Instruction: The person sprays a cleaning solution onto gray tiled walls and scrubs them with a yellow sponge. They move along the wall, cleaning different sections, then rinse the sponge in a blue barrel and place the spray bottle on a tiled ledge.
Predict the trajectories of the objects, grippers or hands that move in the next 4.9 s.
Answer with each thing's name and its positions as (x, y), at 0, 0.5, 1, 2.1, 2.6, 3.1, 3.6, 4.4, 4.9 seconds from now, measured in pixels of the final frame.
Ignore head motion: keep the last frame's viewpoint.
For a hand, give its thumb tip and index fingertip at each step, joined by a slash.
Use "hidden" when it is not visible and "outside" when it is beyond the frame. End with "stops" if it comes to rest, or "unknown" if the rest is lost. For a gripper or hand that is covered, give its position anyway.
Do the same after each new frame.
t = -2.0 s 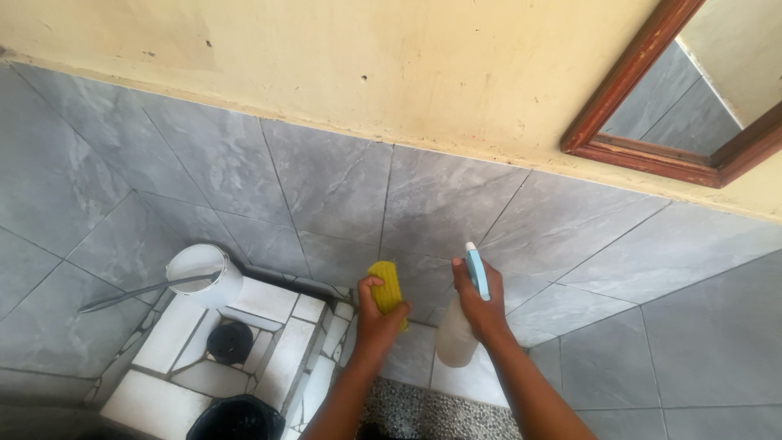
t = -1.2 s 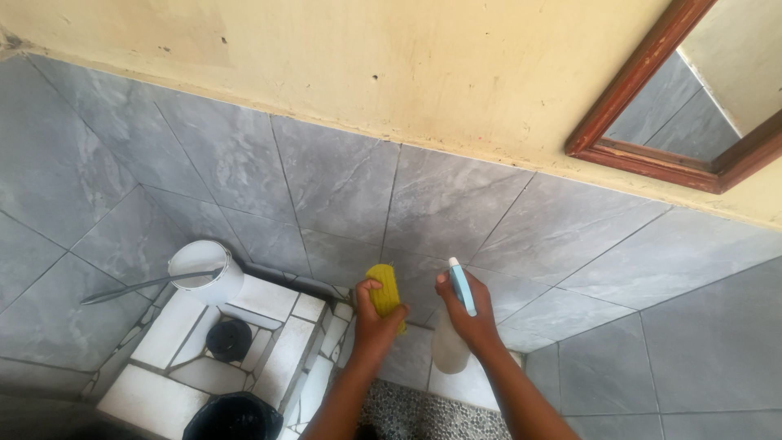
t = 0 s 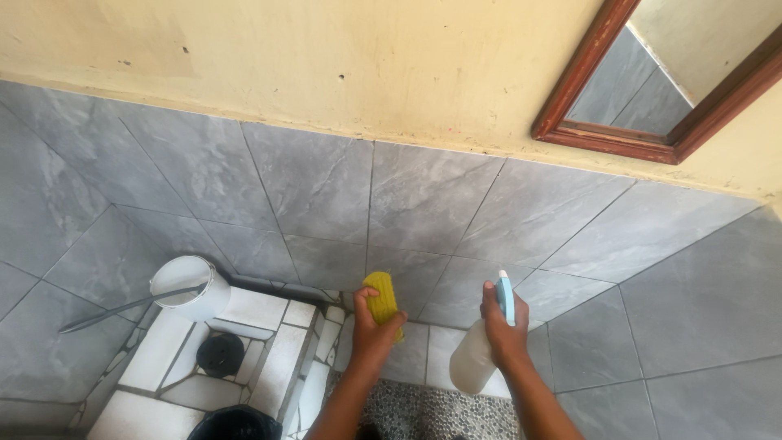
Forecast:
yellow scrubbing sponge: (384, 302) (393, 307) (393, 320) (389, 335) (380, 342) (369, 337) (337, 326) (310, 306) (306, 296)
translucent spray bottle with blue trigger: (483, 340) (500, 359) (498, 373) (499, 379) (493, 378) (481, 373) (445, 366) (399, 351) (393, 351)
left hand: (403, 313)/(379, 292) (414, 319)/(390, 296) (413, 333)/(389, 310) (409, 347)/(382, 324) (403, 354)/(374, 332) (390, 347)/(363, 325) (357, 337)/(332, 315) (328, 317)/(306, 296) (324, 307)/(303, 286)
right hand: (487, 283)/(485, 303) (507, 299)/(503, 320) (496, 312)/(494, 334) (496, 322)/(493, 337) (480, 322)/(481, 342) (466, 317)/(467, 332) (433, 309)/(437, 330) (390, 299)/(396, 319) (383, 298)/(388, 318)

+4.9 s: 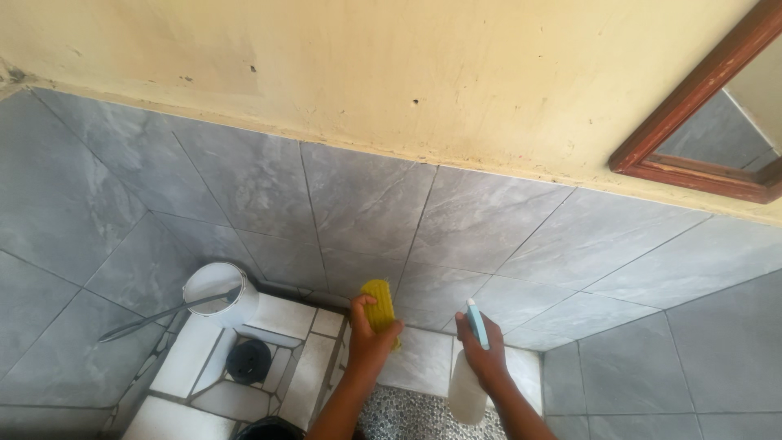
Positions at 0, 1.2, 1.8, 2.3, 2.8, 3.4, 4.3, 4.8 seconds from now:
yellow scrubbing sponge: (380, 310) (377, 315) (382, 328) (397, 344) (418, 361) (413, 381) (418, 396) (410, 401)
translucent spray bottle with blue trigger: (470, 368) (468, 390) (470, 393) (494, 408) (518, 415) (531, 428) (531, 426) (522, 420)
left hand: (401, 323)/(375, 300) (396, 329)/(371, 306) (403, 341)/(379, 319) (417, 358)/(392, 335) (439, 375)/(413, 349) (436, 393)/(407, 370) (443, 405)/(410, 385) (435, 411)/(402, 391)
right hand: (458, 313)/(461, 334) (447, 336)/(454, 356) (454, 347)/(458, 363) (483, 359)/(484, 372) (505, 368)/(507, 379) (512, 368)/(515, 388) (498, 371)/(504, 382) (487, 368)/(495, 383)

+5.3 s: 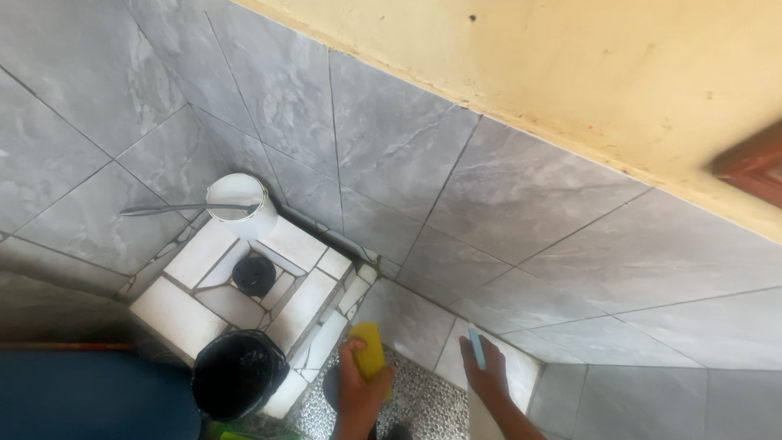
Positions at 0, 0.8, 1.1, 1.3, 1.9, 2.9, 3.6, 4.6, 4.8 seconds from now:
yellow scrubbing sponge: (369, 354) (371, 329) (370, 329) (367, 327) (368, 328) (347, 313) (349, 315) (339, 321) (339, 323)
translucent spray bottle with blue trigger: (481, 390) (457, 351) (454, 357) (446, 351) (450, 349) (436, 307) (460, 313) (465, 321) (460, 324)
left hand: (391, 367)/(365, 343) (392, 342)/(368, 326) (390, 340)/(364, 323) (388, 339)/(363, 324) (388, 337)/(362, 324) (370, 323)/(342, 307) (376, 330)/(340, 304) (370, 329)/(332, 312) (370, 333)/(330, 315)
right hand: (463, 339)/(466, 353) (437, 312)/(444, 318) (424, 320)/(432, 326) (425, 316)/(431, 320) (428, 308)/(433, 318) (442, 255)/(438, 276) (467, 255)/(465, 277) (441, 252)/(451, 281) (438, 258)/(439, 280)

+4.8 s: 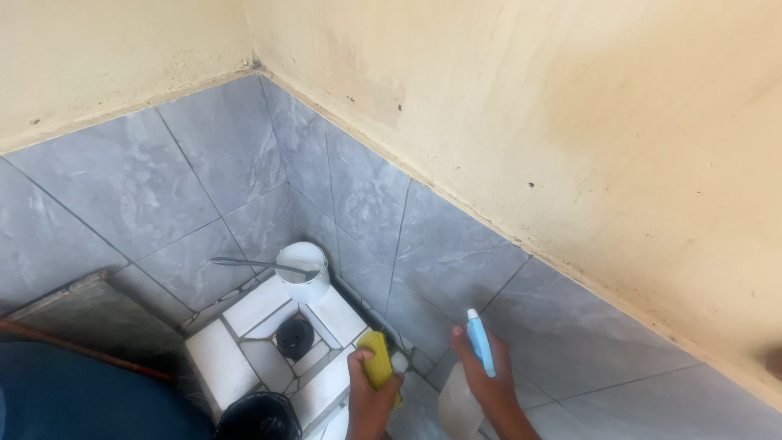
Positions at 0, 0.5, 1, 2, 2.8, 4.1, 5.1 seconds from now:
yellow scrubbing sponge: (378, 363) (367, 368) (364, 365) (355, 364) (356, 360) (333, 353) (304, 325)
translucent spray bottle with blue trigger: (466, 385) (462, 394) (463, 403) (449, 405) (460, 407) (428, 370) (398, 311)
left hand: (398, 377)/(372, 355) (389, 382)/(363, 361) (386, 378)/(359, 355) (376, 378)/(348, 354) (375, 373)/(350, 350) (354, 366)/(328, 343) (327, 336)/(300, 317)
right hand: (458, 331)/(456, 348) (456, 337)/(455, 356) (455, 348)/(454, 368) (433, 355)/(439, 374) (441, 361)/(448, 383) (420, 309)/(425, 332) (390, 249)/(395, 272)

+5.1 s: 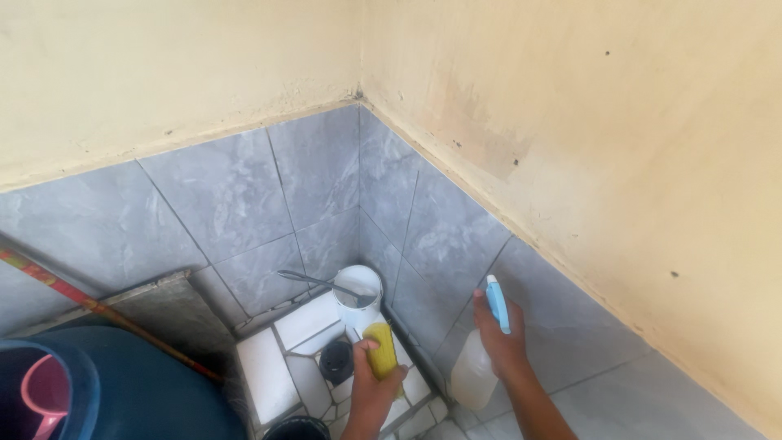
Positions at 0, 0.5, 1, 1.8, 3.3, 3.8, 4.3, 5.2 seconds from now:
yellow scrubbing sponge: (381, 353) (383, 336) (382, 332) (374, 335) (352, 359) (345, 374) (341, 386) (325, 379)
translucent spray bottle with blue trigger: (480, 354) (473, 338) (467, 325) (460, 330) (466, 395) (465, 419) outside (451, 425)
left hand: (403, 369)/(378, 345) (403, 347)/(376, 328) (404, 342)/(376, 325) (398, 342)/(367, 328) (373, 372)/(347, 351) (367, 390)/(342, 366) (361, 402)/(338, 376) (347, 395)/(323, 371)
right hand: (477, 291)/(478, 313) (464, 281)/(465, 300) (451, 272)/(454, 289) (442, 275)/(446, 295) (456, 334)/(458, 358) (453, 360)/(459, 384) (450, 378)/(456, 405) (440, 364)/(442, 384)

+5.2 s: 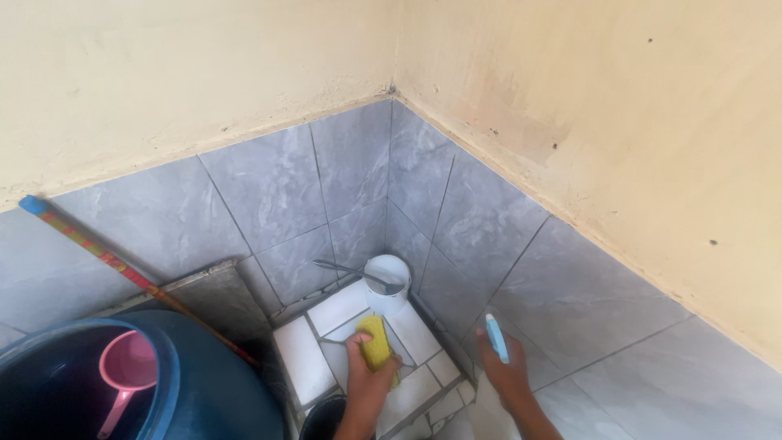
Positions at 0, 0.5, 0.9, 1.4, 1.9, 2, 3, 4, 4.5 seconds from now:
yellow scrubbing sponge: (375, 345) (371, 329) (368, 320) (361, 331) (360, 336) (361, 337) (366, 329) (354, 296) (343, 297)
translucent spray bottle with blue trigger: (494, 386) (486, 359) (480, 339) (473, 326) (477, 326) (478, 325) (472, 289) (443, 231) (420, 218)
left hand: (396, 358)/(372, 338) (392, 338)/(366, 321) (390, 330)/(363, 314) (384, 340)/(355, 327) (384, 340)/(355, 330) (385, 342)/(356, 331) (391, 333)/(359, 322) (374, 298)/(347, 290) (365, 298)/(335, 289)
right hand: (480, 331)/(483, 349) (467, 305)/(472, 324) (458, 284)/(462, 301) (449, 274)/(454, 291) (453, 275)/(456, 291) (452, 276)/(456, 291) (449, 241)/(452, 256) (431, 188)/(433, 196) (404, 178)/(405, 190)

